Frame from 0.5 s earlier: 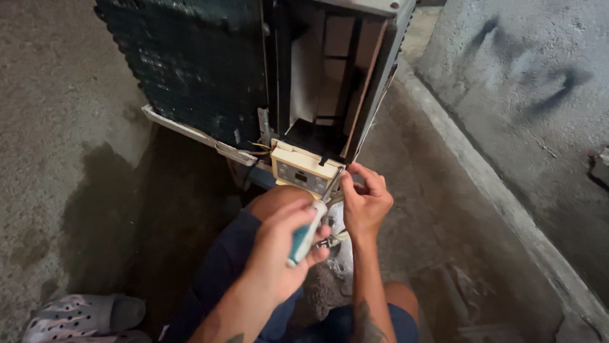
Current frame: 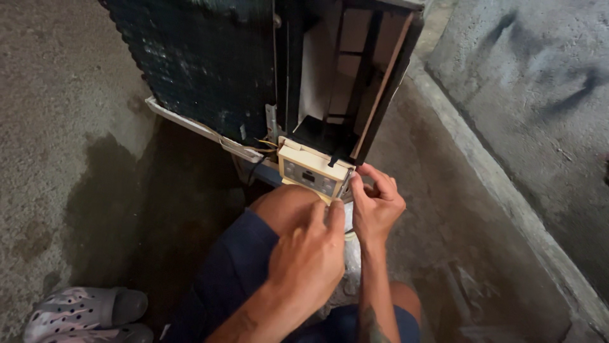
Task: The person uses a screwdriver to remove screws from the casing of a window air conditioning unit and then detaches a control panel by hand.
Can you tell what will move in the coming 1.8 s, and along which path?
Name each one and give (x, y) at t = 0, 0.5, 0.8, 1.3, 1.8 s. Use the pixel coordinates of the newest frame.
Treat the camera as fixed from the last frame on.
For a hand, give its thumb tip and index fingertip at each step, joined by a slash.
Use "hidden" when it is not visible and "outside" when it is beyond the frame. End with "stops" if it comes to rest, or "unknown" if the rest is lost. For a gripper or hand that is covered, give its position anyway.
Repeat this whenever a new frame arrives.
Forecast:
teal and white screwdriver: (332, 214) (333, 212) (320, 225) (326, 211) (322, 216)
left hand: (335, 233)/(334, 200) (330, 229)/(326, 203) (319, 220)/(329, 206) (324, 235)/(328, 204) (327, 227)/(326, 204)

